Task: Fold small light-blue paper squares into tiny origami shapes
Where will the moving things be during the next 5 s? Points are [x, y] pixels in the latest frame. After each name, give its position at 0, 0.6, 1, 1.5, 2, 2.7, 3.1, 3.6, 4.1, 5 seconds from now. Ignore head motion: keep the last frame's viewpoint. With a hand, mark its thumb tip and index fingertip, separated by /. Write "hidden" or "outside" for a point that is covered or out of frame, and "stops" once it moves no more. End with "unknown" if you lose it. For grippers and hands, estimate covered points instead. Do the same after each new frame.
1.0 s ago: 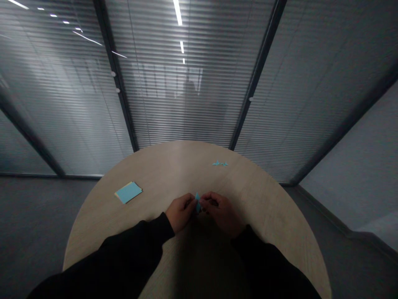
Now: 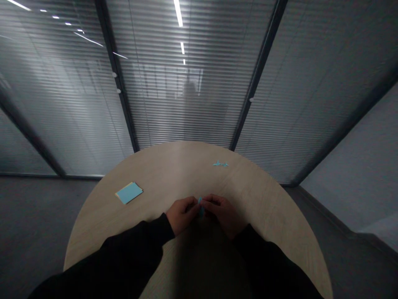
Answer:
light-blue folded origami paper: [201, 207] [201, 207] [201, 208] [202, 208] [202, 208] [201, 210] [200, 209] [197, 203] [199, 198] [197, 194]
left hand: [201, 205]/[198, 213] [202, 205]/[197, 214] [202, 206]/[196, 215] [202, 207]/[198, 216] [202, 206]/[197, 215] [200, 203]/[199, 213] [201, 202]/[200, 213] [197, 199]/[195, 210] [198, 198]/[196, 204] [196, 196]/[195, 202]

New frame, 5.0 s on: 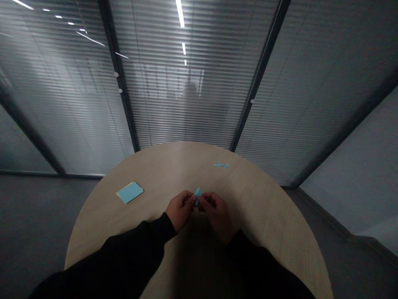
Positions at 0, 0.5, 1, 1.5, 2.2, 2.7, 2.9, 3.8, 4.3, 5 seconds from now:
light-blue folded origami paper: [198, 195] [198, 194] [199, 193] [199, 193] [199, 193] [200, 195] [201, 194] [204, 197] [204, 202] [201, 205]
left hand: [197, 196]/[196, 203] [197, 196]/[195, 203] [197, 198]/[196, 204] [197, 200]/[196, 206] [200, 201]/[197, 206] [201, 203]/[197, 207] [201, 201]/[198, 207] [200, 204]/[200, 213] [201, 205]/[197, 214] [201, 203]/[199, 208]
right hand: [199, 197]/[199, 200] [199, 198]/[199, 204] [199, 197]/[199, 203] [199, 199]/[199, 205] [200, 198]/[201, 203] [201, 197]/[201, 202] [202, 197]/[201, 202] [201, 199]/[204, 210] [201, 200]/[203, 209] [203, 199]/[202, 205]

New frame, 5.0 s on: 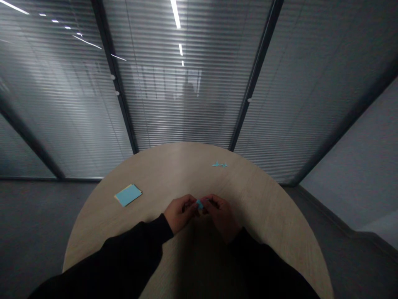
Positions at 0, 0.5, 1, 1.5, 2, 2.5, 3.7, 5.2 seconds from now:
left hand: [199, 204]/[198, 208] [198, 201]/[195, 198] [199, 203]/[196, 202] [198, 202]/[195, 201] [198, 202]/[195, 201] [198, 200]/[195, 202] [196, 201]/[195, 200] [199, 202]/[197, 203]
right hand: [201, 199]/[201, 205] [201, 201]/[202, 199] [199, 204]/[200, 202] [198, 202]/[199, 202] [200, 204]/[201, 204] [200, 204]/[200, 203] [203, 204]/[199, 204] [201, 202]/[201, 196]

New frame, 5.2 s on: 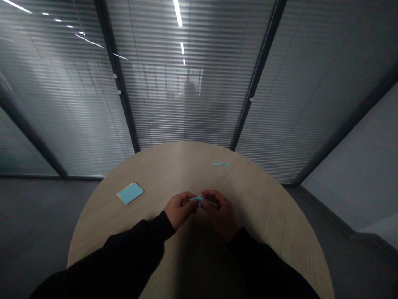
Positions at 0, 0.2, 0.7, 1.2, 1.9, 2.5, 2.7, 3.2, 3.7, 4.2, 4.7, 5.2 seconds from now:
left hand: [200, 201]/[198, 202] [198, 199]/[196, 200] [200, 201]/[195, 197] [199, 202]/[196, 197] [201, 202]/[197, 197] [202, 204]/[198, 197] [202, 205]/[198, 202] [203, 207]/[199, 207] [200, 206]/[198, 209] [203, 206]/[203, 209] [199, 202]/[198, 204] [198, 203]/[199, 205]
right hand: [202, 201]/[202, 195] [200, 201]/[200, 201] [200, 200]/[199, 199] [200, 202]/[199, 202] [200, 202]/[201, 204] [201, 202]/[202, 204] [201, 201]/[201, 202] [201, 202]/[201, 204] [201, 202]/[201, 202] [201, 204]/[201, 204] stops

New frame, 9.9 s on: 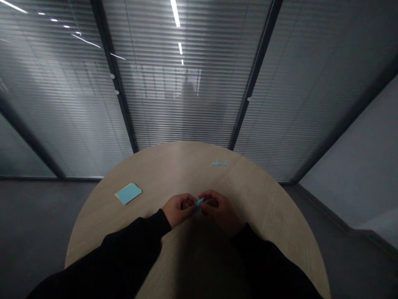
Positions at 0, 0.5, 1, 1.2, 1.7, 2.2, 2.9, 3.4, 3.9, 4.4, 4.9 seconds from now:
left hand: [200, 208]/[197, 206] [199, 204]/[197, 202] [199, 204]/[196, 202] [200, 202]/[196, 202] stops

